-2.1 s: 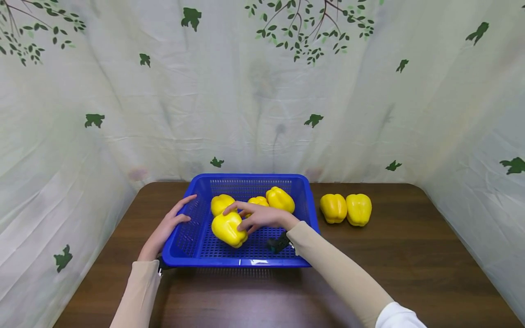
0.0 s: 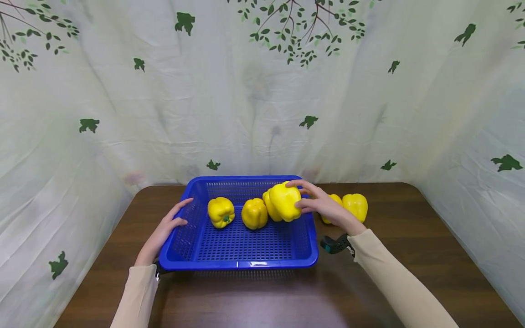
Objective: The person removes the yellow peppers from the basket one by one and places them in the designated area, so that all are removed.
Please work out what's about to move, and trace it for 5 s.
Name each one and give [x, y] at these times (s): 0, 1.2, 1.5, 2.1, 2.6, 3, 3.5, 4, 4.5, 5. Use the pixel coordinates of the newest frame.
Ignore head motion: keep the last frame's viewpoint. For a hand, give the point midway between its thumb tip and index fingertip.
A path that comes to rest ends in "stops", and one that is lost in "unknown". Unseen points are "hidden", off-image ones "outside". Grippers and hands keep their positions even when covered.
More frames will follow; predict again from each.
yellow bell pepper: [285, 201] [320, 195] [326, 196] [343, 196] [355, 197] [364, 198] [372, 200] [379, 200] [383, 204] [383, 210]
right hand: [282, 194] [318, 189] [324, 189] [341, 190] [354, 189] [363, 191] [373, 192] [379, 192] [383, 195] [381, 201]

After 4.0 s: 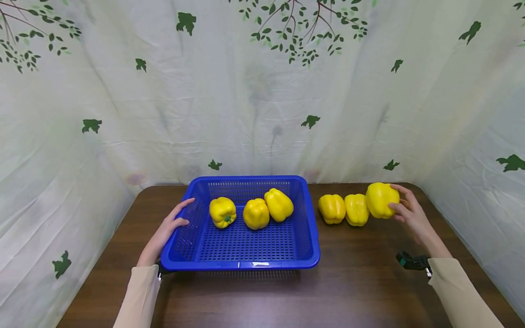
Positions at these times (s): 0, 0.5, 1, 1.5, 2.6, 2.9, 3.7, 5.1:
yellow bell pepper: [382, 200] [386, 204] [385, 210] stops
right hand: [382, 192] [386, 196] [384, 201] [383, 203] [389, 200] [391, 197] [360, 194] [292, 181]

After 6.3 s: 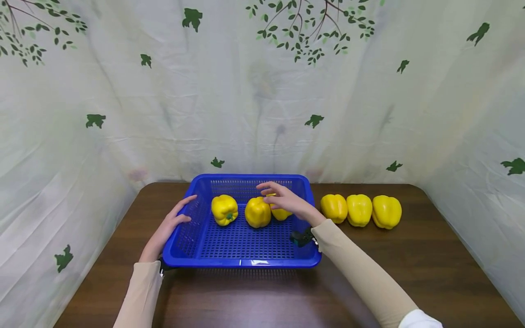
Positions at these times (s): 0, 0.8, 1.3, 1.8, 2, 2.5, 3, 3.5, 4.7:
yellow bell pepper: [258, 212] [254, 218] [253, 221] [252, 221] [249, 220] [249, 229] [250, 231] [250, 222] [268, 209]
right hand: [253, 193] [247, 204] [245, 214] [244, 216] [244, 216] [239, 222] [238, 224] [240, 214] [260, 202]

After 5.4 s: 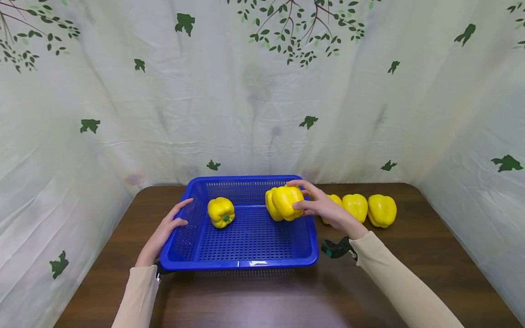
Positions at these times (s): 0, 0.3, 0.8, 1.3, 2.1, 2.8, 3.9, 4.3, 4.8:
yellow bell pepper: [288, 203] [298, 202] [311, 202] [324, 206] [334, 221] [335, 234] stops
right hand: [282, 194] [292, 193] [306, 194] [320, 197] [330, 213] [332, 226] [335, 228] [339, 224] [343, 218]

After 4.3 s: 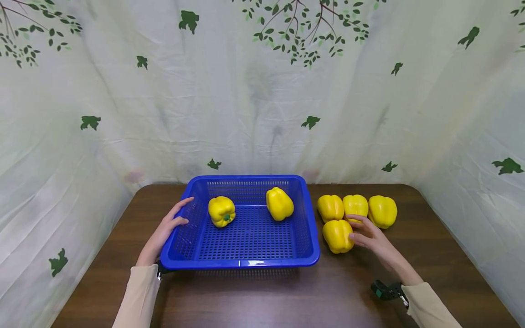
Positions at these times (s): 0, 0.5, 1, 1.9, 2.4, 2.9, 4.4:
right hand: [340, 225] [344, 218] [341, 210] [318, 199] [309, 197] [289, 190] [266, 199]

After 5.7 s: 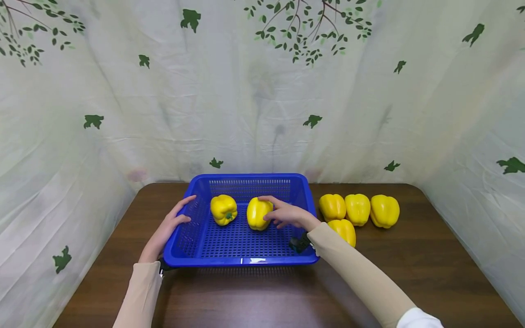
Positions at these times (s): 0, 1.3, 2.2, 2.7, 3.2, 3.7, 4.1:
yellow bell pepper: [260, 213] [258, 215] [258, 223] [256, 229] [258, 224] [258, 219] [263, 215]
right hand: [253, 209] [249, 213] [249, 217] [247, 223] [248, 216] [249, 209] [255, 205]

